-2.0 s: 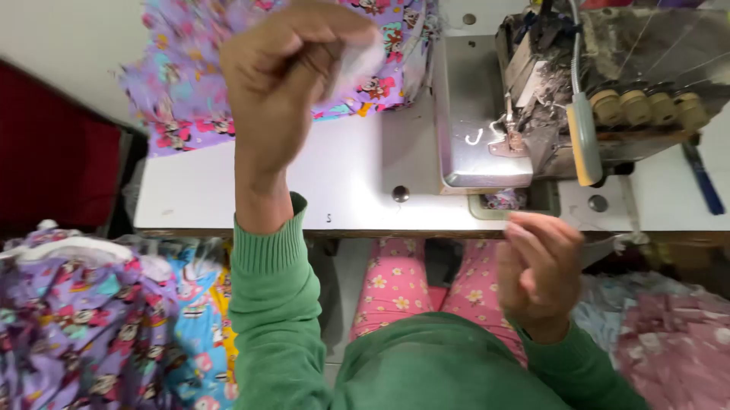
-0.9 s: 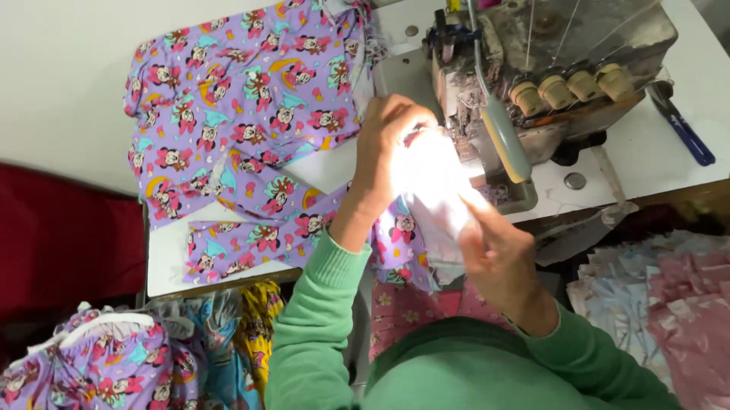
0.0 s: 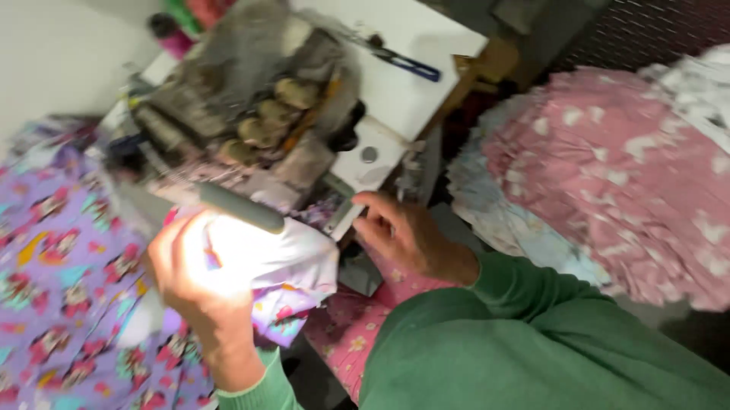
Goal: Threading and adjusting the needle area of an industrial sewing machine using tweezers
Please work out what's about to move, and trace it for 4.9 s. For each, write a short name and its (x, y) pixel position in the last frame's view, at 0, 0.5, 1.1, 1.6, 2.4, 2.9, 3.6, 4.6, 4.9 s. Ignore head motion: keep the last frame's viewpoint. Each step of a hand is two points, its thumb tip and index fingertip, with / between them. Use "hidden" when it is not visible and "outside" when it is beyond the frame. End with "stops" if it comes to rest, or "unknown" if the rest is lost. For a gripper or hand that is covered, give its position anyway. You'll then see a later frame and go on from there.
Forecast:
purple cartoon-print pants: (268, 285) (300, 271) (303, 277) (294, 281) (188, 310) outside stops
white elastic loop: hidden hidden hidden hidden (563, 105) (277, 316) (272, 315) (222, 300) (262, 299)
left hand: (222, 222)/(212, 216) (238, 227)/(250, 225) (237, 232)/(249, 227) (233, 233)/(244, 227) (285, 277)/(293, 266) (262, 331)/(251, 302) (254, 320)/(259, 289) (221, 309)/(212, 326) (266, 304)/(258, 316)
right hand: (361, 227)/(354, 202) outside outside outside (582, 142)/(575, 129) (296, 305)/(297, 300) (285, 319)/(274, 254) (330, 286)/(328, 282) (297, 279)/(293, 259)

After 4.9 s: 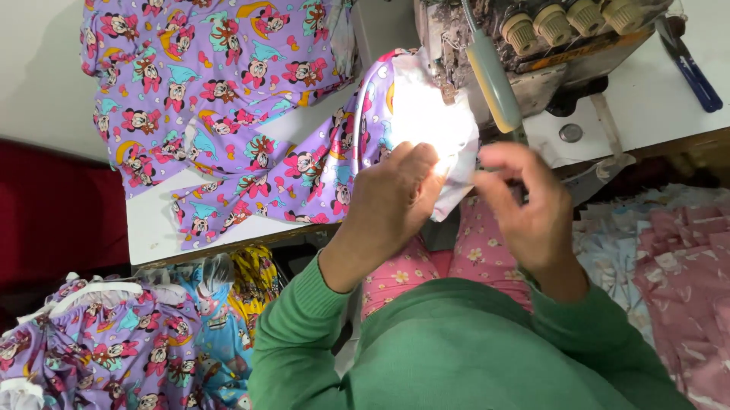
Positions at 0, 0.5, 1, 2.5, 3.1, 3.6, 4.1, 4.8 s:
purple cartoon-print pants: (325, 165) (331, 163) (333, 162) (320, 168) (322, 150) (320, 132) (312, 133) (308, 159)
white elastic loop: (443, 166) (451, 164) (452, 143) (443, 145) (444, 132) (443, 110) (434, 115) (430, 130)
left hand: (441, 174)/(429, 178) (433, 151)/(423, 153) (420, 136)/(430, 118) (406, 116)/(420, 91) (403, 114)/(395, 74) (412, 53)/(413, 57) (405, 56)/(392, 65) (398, 120)/(416, 120)
right hand: (477, 173)/(485, 154) (470, 167)/(464, 156) (467, 144)/(464, 155) (460, 180)/(471, 193) (479, 180)/(500, 193) (474, 140)/(501, 141) (460, 147)/(484, 149) (449, 139)/(429, 128)

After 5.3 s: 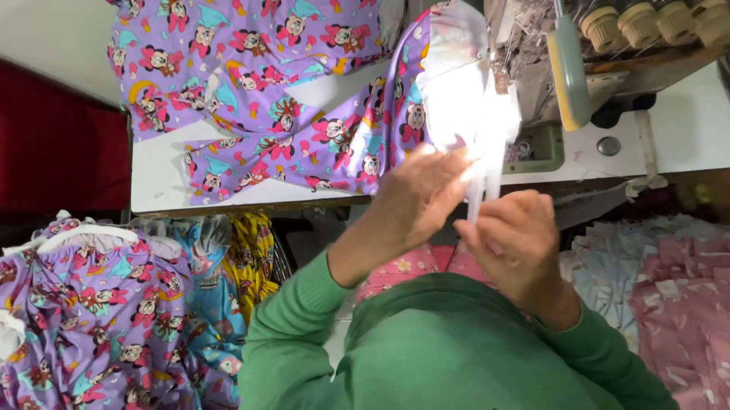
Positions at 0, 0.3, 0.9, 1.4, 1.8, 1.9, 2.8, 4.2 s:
purple cartoon-print pants: (359, 137) (350, 132) (376, 129) (428, 113) (432, 100) (432, 94) (409, 95) (367, 100)
white elastic loop: (486, 159) (496, 145) (490, 131) (494, 123) (490, 114) (493, 112) (483, 144) (499, 123)
left hand: (467, 177)/(477, 163) (438, 144)/(444, 148) (465, 190)/(479, 197) (428, 157)/(432, 153) (453, 144)/(437, 149) (447, 140)/(432, 147) (453, 200)/(452, 208) (457, 146)/(452, 150)
right hand: (460, 224)/(471, 230) (493, 200)/(494, 189) (468, 220)/(464, 199) (495, 202)/(535, 192) (490, 167)/(499, 170) (511, 157)/(507, 161) (496, 130)/(492, 123) (522, 172)/(511, 173)

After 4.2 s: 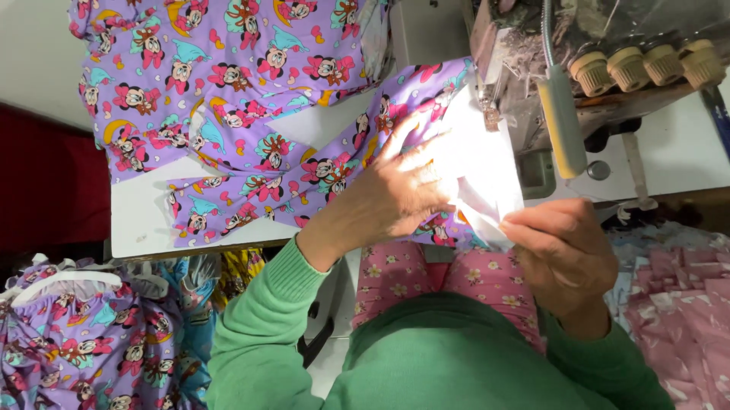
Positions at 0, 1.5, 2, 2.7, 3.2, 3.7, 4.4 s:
purple cartoon-print pants: (354, 159) (365, 227) (351, 221) (373, 194) (372, 151) (368, 183) (387, 197)
white elastic loop: (490, 177) (493, 219) (506, 218) (486, 175) (470, 117) (478, 133) (495, 197)
left hand: (449, 198)/(443, 201) (506, 317)/(481, 316) (468, 227)/(454, 190) (445, 162)/(453, 118) (437, 85)/(438, 67) (415, 131)/(410, 137) (459, 283)/(472, 288)
right hand: (517, 229)/(505, 230) (511, 309)/(503, 295) (525, 315)/(518, 306) (512, 246)/(501, 232) (499, 165)/(503, 168) (500, 171)/(510, 171) (553, 205)/(545, 202)

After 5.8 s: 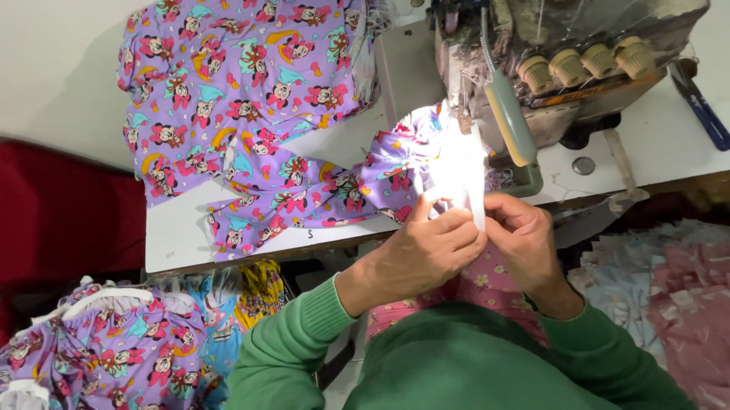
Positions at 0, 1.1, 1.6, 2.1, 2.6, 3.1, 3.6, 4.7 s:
purple cartoon-print pants: (365, 184) (352, 195) (351, 178) (315, 198) (333, 201) (332, 185) (367, 175) (355, 225)
white elastic loop: (470, 177) (451, 151) (436, 171) (427, 185) (464, 196) (461, 185) (452, 143) (456, 222)
left hand: (478, 244)/(476, 242) (400, 157)/(381, 136) (385, 217)/(383, 220) (385, 263)/(385, 278) (449, 221)/(432, 201) (426, 202)/(432, 192) (395, 136)/(400, 143) (473, 350)/(440, 337)
right hand: (473, 215)/(468, 209) (449, 213)/(466, 205) (452, 210)/(451, 213) (449, 181)/(436, 179) (484, 246)/(481, 244) (489, 256)/(480, 247) (472, 185)/(468, 187) (482, 301)/(467, 289)

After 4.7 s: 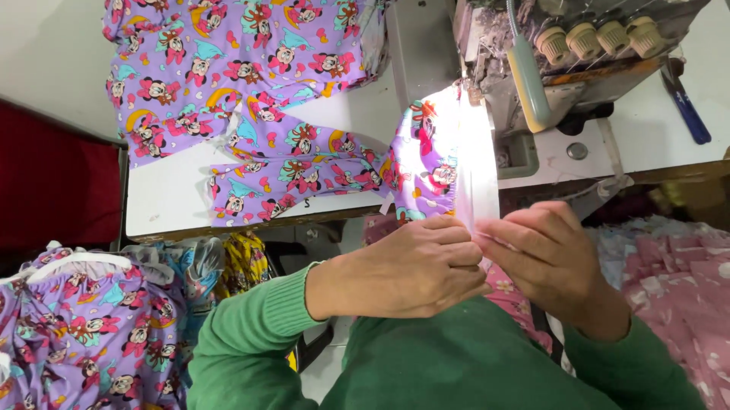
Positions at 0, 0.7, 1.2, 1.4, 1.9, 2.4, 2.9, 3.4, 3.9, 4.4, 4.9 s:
purple cartoon-print pants: (376, 171) (359, 151) (351, 138) (355, 134) (349, 126) (349, 123) (367, 134) (353, 137) (340, 133) (358, 116) (320, 145)
white elastic loop: (479, 171) (482, 167) (477, 144) (479, 141) (477, 131) (466, 107) (467, 111) (471, 115) (456, 81) (450, 61) (417, 92)
blue-handled thread snips: (686, 106) (686, 106) (686, 106) (686, 106) (686, 106) (686, 106) (686, 106) (686, 106) (686, 106) (686, 106) (705, 92)
left hand: (495, 289)/(459, 281) (451, 202)/(434, 166) (443, 172)/(432, 138) (456, 200)/(455, 151) (442, 172)/(445, 139) (444, 161)/(432, 138) (475, 171)/(478, 169) (458, 151)/(452, 130) (460, 127)/(455, 95) (449, 98)/(450, 78) (406, 97)/(402, 57)
right hand: (497, 251)/(482, 241) (496, 265)/(490, 255) (487, 236)/(492, 228) (489, 222)/(491, 217) (493, 201)/(492, 193) (494, 152)/(482, 157) (481, 136)/(470, 128) (479, 173)/(479, 174) (471, 128)/(462, 128) (633, 111)/(630, 112) (694, 102)/(705, 110)

